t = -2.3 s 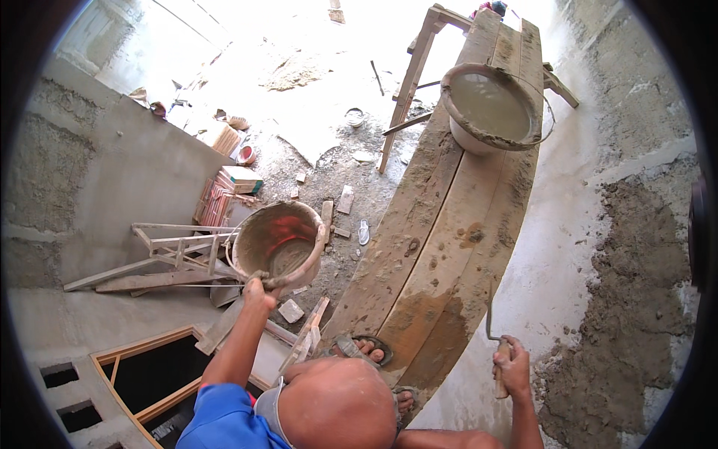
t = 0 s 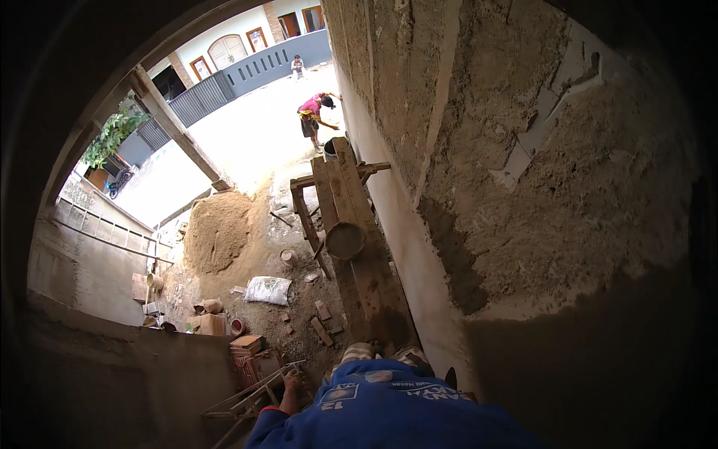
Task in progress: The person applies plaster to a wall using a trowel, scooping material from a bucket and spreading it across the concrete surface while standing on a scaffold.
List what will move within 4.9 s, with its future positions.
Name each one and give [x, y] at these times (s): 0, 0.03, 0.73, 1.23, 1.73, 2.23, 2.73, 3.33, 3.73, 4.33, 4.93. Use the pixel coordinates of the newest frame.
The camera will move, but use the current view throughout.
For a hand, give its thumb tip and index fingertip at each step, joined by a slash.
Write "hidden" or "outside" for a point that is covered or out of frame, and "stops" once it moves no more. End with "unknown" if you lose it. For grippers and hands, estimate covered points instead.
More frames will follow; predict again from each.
steel trowel with wooden handle: [451, 379] [453, 380] [468, 375] [468, 344] [444, 298] [440, 295] [443, 343] [418, 345] [419, 300] [382, 236] [401, 256]
bucket of mortar: [344, 240] [344, 240] [344, 240] [344, 240] [344, 240] [344, 240] [344, 240] [353, 236] [362, 241] stops
left hand: [303, 371]/[302, 367] [304, 371]/[303, 367] [320, 407]/[316, 402] [331, 430]/[328, 429] [311, 346]/[306, 350] [348, 270]/[344, 274] [377, 246]/[364, 236] [348, 235]/[352, 239] [358, 246]/[362, 251] [342, 260]/[344, 262] [352, 258]/[350, 255]
right hand: [454, 401]/[452, 396] [455, 402]/[452, 397] [469, 391]/[470, 390] [467, 352]/[471, 349] [442, 305]/[446, 305] [440, 303]/[444, 304] [440, 350]/[444, 351] [415, 351]/[418, 354] [412, 311]/[420, 313] [388, 243]/[390, 241] [394, 266]/[399, 266]

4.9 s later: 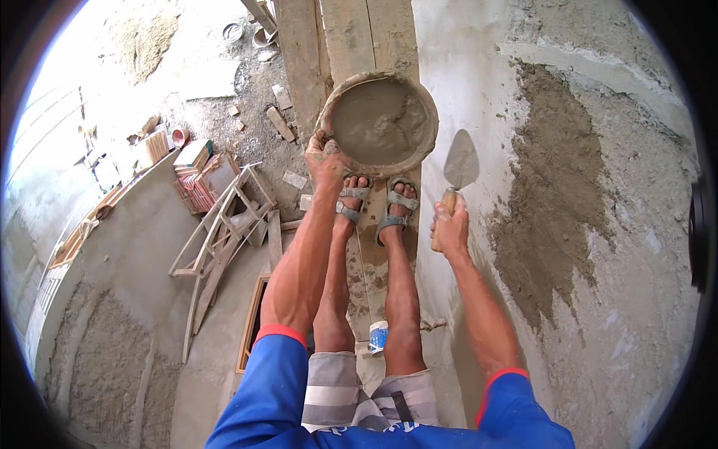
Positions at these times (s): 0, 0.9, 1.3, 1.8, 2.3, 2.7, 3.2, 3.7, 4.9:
steel trowel with wooden handle: [457, 177] [391, 124] [399, 146] [397, 139] [393, 95] [403, 118] [382, 131] [394, 141] [378, 136]
bucket of mortar: [378, 123] [360, 126] stops
left hand: [337, 140]/[333, 130] [413, 269]/[402, 253] [422, 263]/[415, 249] [437, 254]/[430, 239] [438, 254]/[433, 240] [449, 256]/[445, 240] [446, 258]/[439, 242] [451, 255]/[445, 240] [450, 252]/[443, 234]
right hand: [436, 206]/[444, 196] [412, 161]/[413, 149] [392, 158]/[395, 159] [408, 169]/[410, 165] [414, 115]/[414, 111] [411, 140]/[414, 135] [396, 174]/[401, 153] [401, 167]/[402, 157] [401, 172]/[402, 159]

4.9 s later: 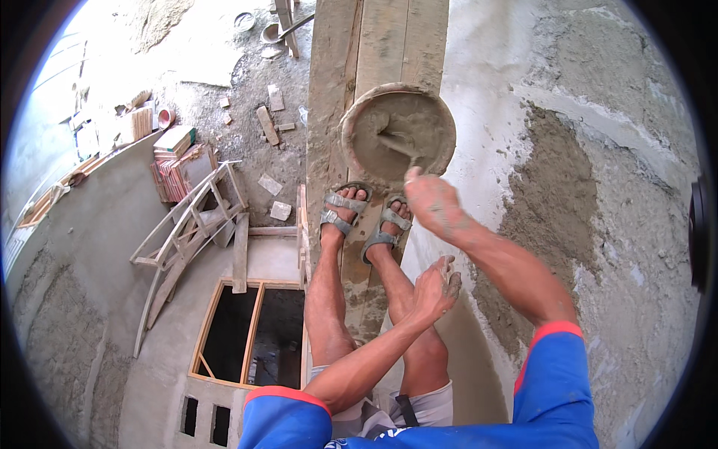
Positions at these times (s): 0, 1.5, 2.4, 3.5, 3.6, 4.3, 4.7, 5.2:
steel trowel with wooden handle: [404, 149] [398, 185] [411, 147] [426, 171] [436, 163] [438, 131] [437, 169] [425, 164]
left hand: [456, 276]/[449, 258] [364, 171]/[364, 172] [365, 163]/[341, 138] [428, 290]/[419, 265] [431, 291]/[422, 267] [437, 291]/[431, 271] [443, 291]/[437, 272] [438, 295]/[433, 277]
right hand: [420, 190]/[422, 178] [391, 185]/[390, 184] [414, 173]/[416, 166] [432, 191]/[432, 189] [443, 187]/[443, 185] [456, 162]/[457, 163] [431, 182]/[431, 175] [427, 189]/[426, 171]

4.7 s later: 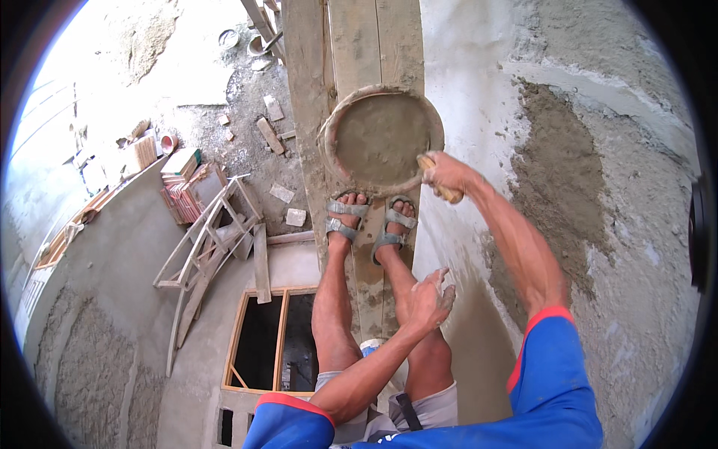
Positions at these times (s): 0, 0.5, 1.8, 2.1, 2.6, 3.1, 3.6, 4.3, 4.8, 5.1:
steel trowel with wooden handle: [427, 165] [413, 163] [381, 105] [375, 122] [391, 139] [388, 154] [407, 107] [430, 173] [423, 171] [433, 164]
left hand: [449, 288]/[442, 269] [445, 292]/[439, 274] [452, 278]/[444, 260] [447, 277]/[439, 258] [450, 276]/[443, 257] [451, 277]/[444, 259] [450, 277]/[443, 258] [455, 276]/[447, 258] [260, 182]/[247, 181] [226, 124]/[211, 120]
right hand: [423, 179]/[423, 172] [418, 189]/[416, 170] [406, 135]/[405, 130] [412, 166]/[406, 155] [407, 179]/[412, 175] [402, 192]/[406, 192] [420, 131]/[419, 130] [426, 184]/[421, 173] [428, 206]/[430, 189] [451, 208]/[454, 183]

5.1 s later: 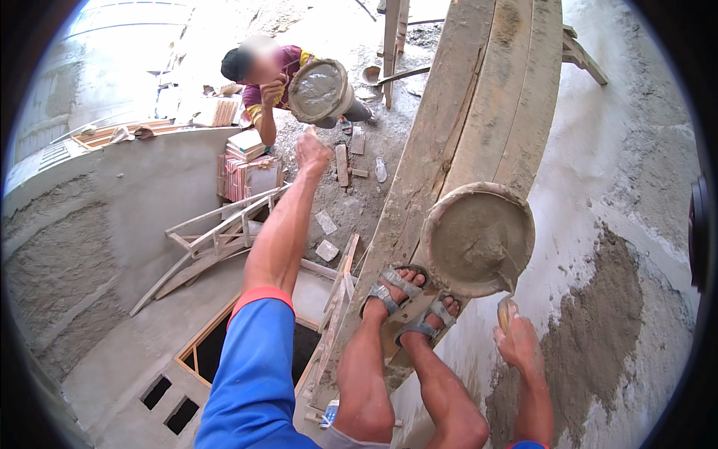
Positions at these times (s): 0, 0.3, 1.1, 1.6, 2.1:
steel trowel with wooden handle: [507, 283] [507, 282] [504, 280] [502, 279] [493, 294]
bucket of mortar: [320, 91] [339, 78] [523, 125] [624, 154] [640, 165]
left hand: [330, 138]/[317, 125] [288, 101]/[281, 101] [393, 104]/[393, 105] [448, 84]/[444, 80] [474, 39]/[478, 45]
right hand: [504, 331]/[516, 308] [497, 334]/[512, 308] [492, 327]/[505, 305] [485, 328]/[501, 304] [468, 352]/[487, 322]

